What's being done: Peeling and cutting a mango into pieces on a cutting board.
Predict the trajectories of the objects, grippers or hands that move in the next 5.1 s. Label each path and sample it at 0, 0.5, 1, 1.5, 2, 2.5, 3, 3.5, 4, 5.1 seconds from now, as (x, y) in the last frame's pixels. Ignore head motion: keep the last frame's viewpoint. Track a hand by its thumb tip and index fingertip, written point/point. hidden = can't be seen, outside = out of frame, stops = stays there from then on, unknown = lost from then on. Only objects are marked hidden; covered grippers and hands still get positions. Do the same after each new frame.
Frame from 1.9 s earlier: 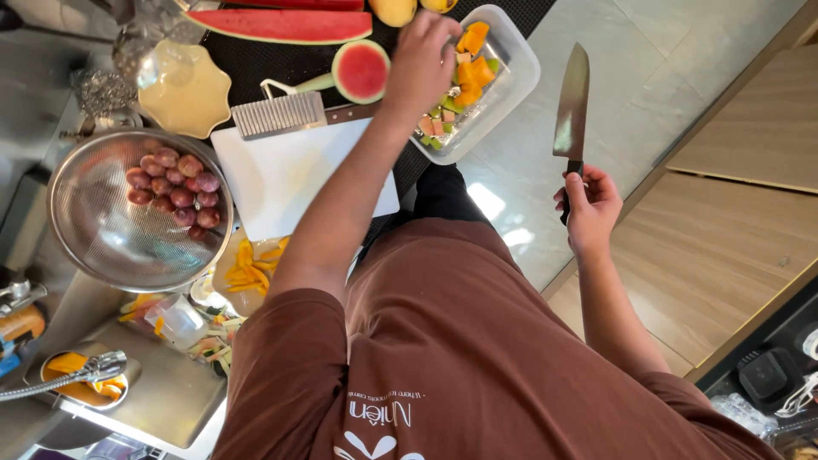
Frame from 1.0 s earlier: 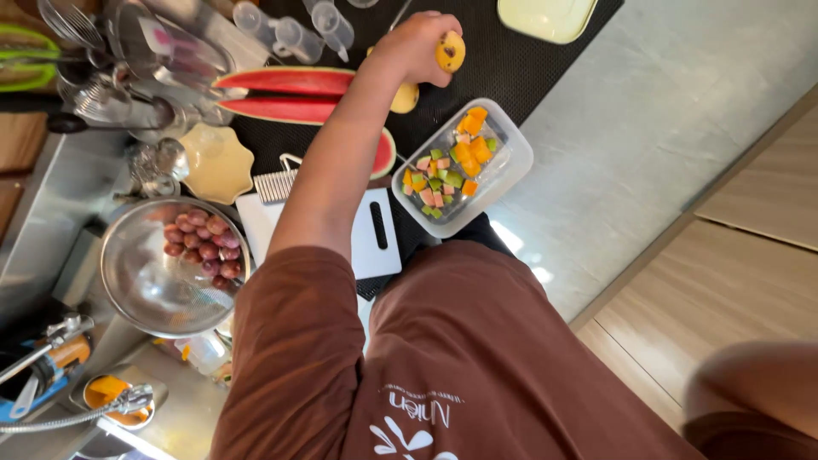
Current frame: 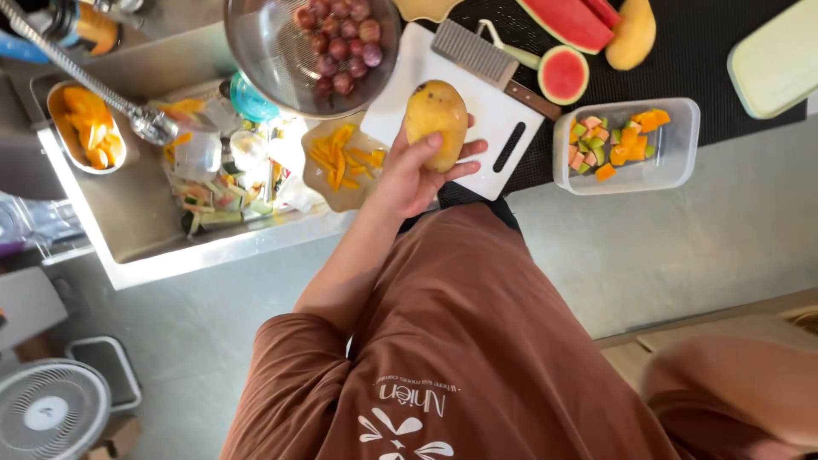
yellow mango with dark spots: (436, 124) (311, 159) (183, 168) (147, 167) (112, 170) (115, 169) (134, 164) (126, 169) (126, 169) (108, 166)
large black-handled kitchen knife: hidden (374, 125) (197, 153) (126, 197) (140, 188) (82, 199) (89, 208) (110, 213) (127, 194) (131, 193)
left hand: (435, 136)/(444, 100) (312, 171)/(316, 134) (156, 176)/(186, 139) (179, 182)/(131, 148) (142, 170)/(87, 155) (149, 170)/(82, 155) (84, 170)/(125, 138) (81, 164)/(103, 138) (78, 169)/(103, 138) (56, 168)/(77, 132)
right hand: (773, 208)/(767, 223) (392, 169)/(391, 148) (227, 178)/(218, 132) (157, 214)/(135, 148) (167, 203)/(142, 139) (122, 204)/(77, 167) (132, 210)/(82, 180) (155, 212)/(100, 162) (162, 199)/(111, 162) (166, 197)/(122, 151)

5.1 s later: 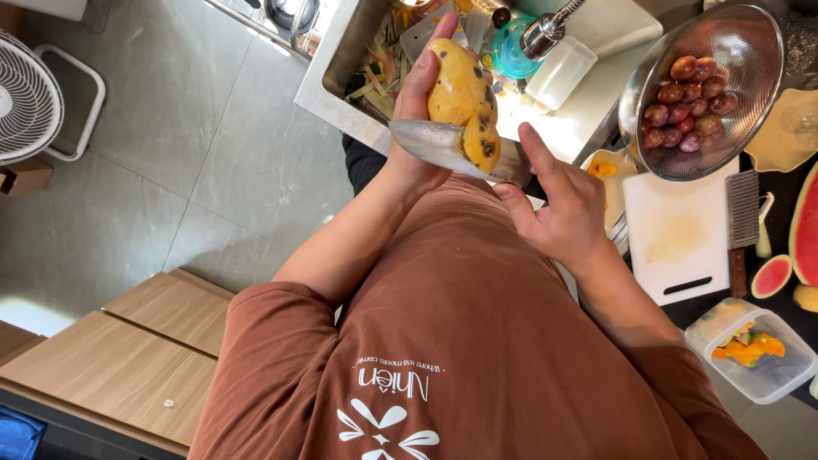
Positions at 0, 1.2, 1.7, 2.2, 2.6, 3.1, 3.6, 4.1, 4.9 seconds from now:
yellow mango with dark spots: (460, 96) (458, 96) (464, 107) (450, 112) (473, 130) (432, 92) (450, 75) (452, 78) (454, 71)
large black-handled kitchen knife: (465, 152) (463, 139) (450, 133) (468, 118) (477, 85) (572, 25) (475, 116) (470, 140) (475, 136)
left hand: (425, 59)/(450, 17) (418, 61)/(479, 70) (420, 71)/(474, 71) (422, 83)/(455, 76) (447, 93)/(473, 98) (390, 60)/(455, 53) (399, 58)/(451, 56) (399, 60)/(444, 49) (400, 71)/(425, 30)
right hand: (493, 186)/(523, 123) (483, 178)/(505, 116) (477, 169)/(501, 104) (489, 160)/(510, 92) (500, 136)/(511, 78) (566, 80)/(573, 39) (499, 156)/(521, 99) (493, 179)/(510, 122) (496, 186)/(532, 117)

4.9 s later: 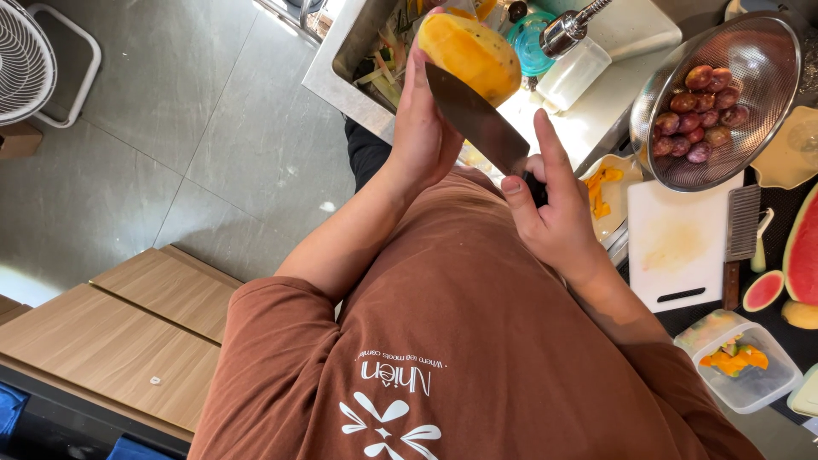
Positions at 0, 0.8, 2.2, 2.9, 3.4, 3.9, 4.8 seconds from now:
yellow mango with dark spots: (469, 59) (485, 77) (482, 98) (457, 120) (425, 95) (452, 71) (453, 69)
large black-handled kitchen knife: (486, 128) (467, 121) (468, 112) (469, 105) (458, 109) (447, 113) (462, 121)
left hand: (414, 55)/(442, 14) (430, 50)/(490, 41) (438, 58)/(493, 73) (435, 77)/(480, 76) (392, 71)/(441, 65) (413, 51)/(467, 55) (413, 48)/(464, 47)
right hand: (503, 181)/(546, 112) (491, 161)/(529, 104) (495, 158)/(529, 90) (501, 142)/(513, 78) outside (471, 148)/(487, 80) (486, 157)/(516, 81)

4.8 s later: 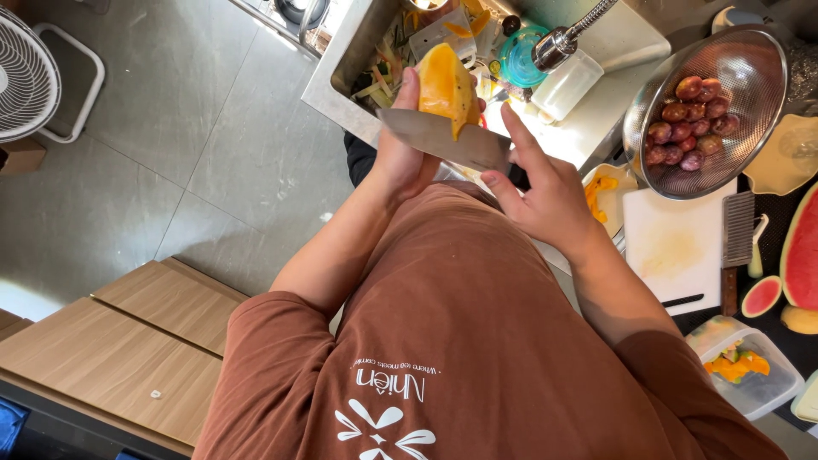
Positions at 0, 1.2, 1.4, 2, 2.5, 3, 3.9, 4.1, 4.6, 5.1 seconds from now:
yellow mango with dark spots: (446, 89) (452, 136) (433, 115) (444, 98) (460, 103) (451, 105) (453, 90) (470, 103) (457, 118) (461, 136)
large black-handled kitchen knife: (455, 141) (486, 32) (476, 66) (452, 152) (435, 145) (438, 149) (463, 137) (450, 129) (469, 140) (452, 132)
left hand: (407, 70)/(457, 68) (418, 101)/(464, 93) (399, 89)/(445, 87) (415, 54)/(444, 63) (440, 65)/(469, 64) (427, 82)/(467, 58) (426, 69)/(474, 68) (439, 77)/(485, 70) (437, 89)/(479, 72) (438, 125)/(471, 98)
right hand: (479, 176)/(507, 104) (507, 99)/(508, 53) (515, 43)/(499, 10) (477, 172)/(494, 108) (459, 174)/(480, 109) (464, 182)/(481, 112) (482, 169)/(492, 114) (479, 167)/(493, 106) (483, 177)/(501, 114) (484, 174)/(497, 110)

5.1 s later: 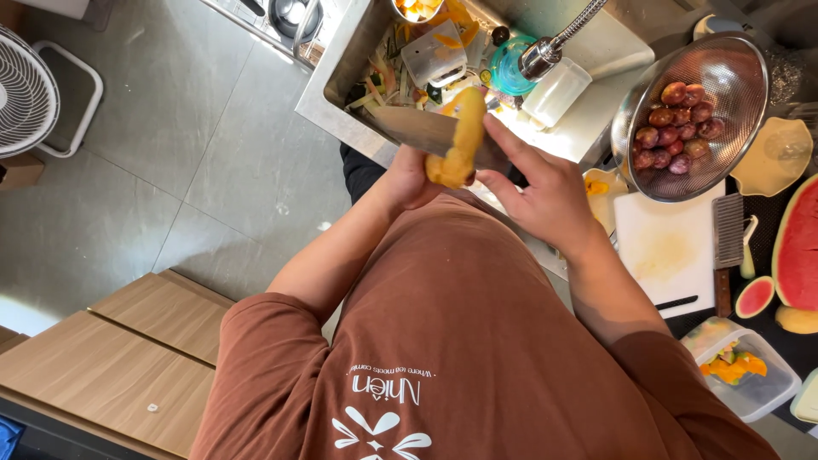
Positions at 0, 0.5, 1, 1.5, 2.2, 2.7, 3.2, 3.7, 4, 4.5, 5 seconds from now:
yellow mango with dark spots: (456, 141) (458, 153) (414, 158) (422, 111) (454, 100) (458, 102) (456, 110) (456, 135) (464, 151) (447, 118) (451, 95)
large black-handled kitchen knife: (447, 137) (467, 138) (504, 36) (451, 70) (436, 148) (433, 147) (443, 146) (445, 143) (461, 139) (524, 21) (445, 141)
left hand: (433, 131)/(466, 103) (444, 154)/(474, 119) (402, 161)/(439, 127) (411, 90)/(430, 90) (430, 75)/(465, 84) (431, 81)/(469, 86) (430, 91)/(464, 72) (435, 108)/(469, 86) (454, 128)/(480, 99) (426, 100)/(451, 95) (424, 91)/(448, 81)
right hand: (480, 178)/(491, 115) (493, 175)/(507, 111) (519, 91)/(517, 48) (473, 112)/(484, 59) (456, 175)/(474, 115) (458, 173)/(483, 105) (466, 178)/(493, 104) (475, 178)/(503, 99) (489, 173)/(515, 102) (514, 58)/(503, 26) (472, 172)/(483, 108)

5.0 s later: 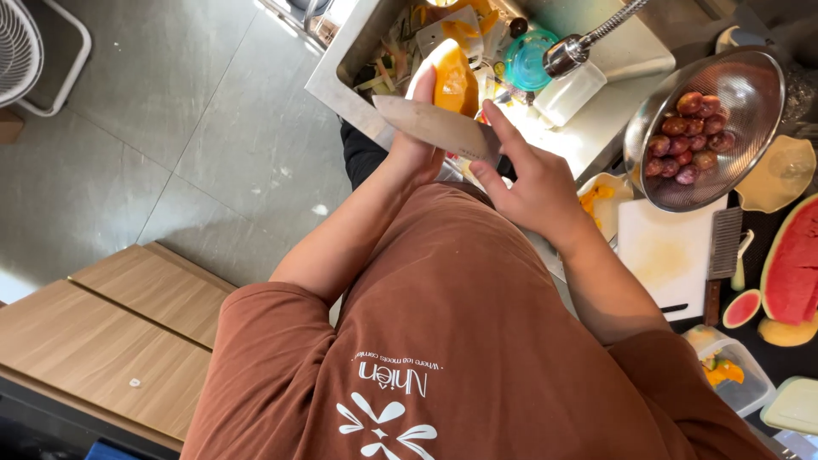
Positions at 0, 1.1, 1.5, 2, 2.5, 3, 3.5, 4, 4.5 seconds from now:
yellow mango with dark spots: (454, 84) (460, 84) (452, 102) (431, 106) (415, 107) (444, 89) (448, 88) (447, 88) (447, 96)
large black-handled kitchen knife: (447, 130) (446, 118) (456, 125) (517, 34) (521, 42) (439, 141) (437, 138) (442, 137) (431, 137)
left hand: (427, 76)/(452, 69) (427, 67)/(456, 42) (430, 77)/(464, 57) (400, 80)/(445, 69) (384, 77)/(420, 72) (418, 52)/(454, 52) (424, 50)/(459, 51) (422, 50)/(456, 53) (423, 61)/(459, 57)
right hand: (472, 164)/(490, 99) (469, 157)/(498, 88) (477, 164)/(506, 91) (521, 91)/(530, 42) outside/(507, 19) (462, 170)/(479, 101) (462, 166)/(478, 93) (464, 166)/(481, 97) (455, 165)/(483, 90)

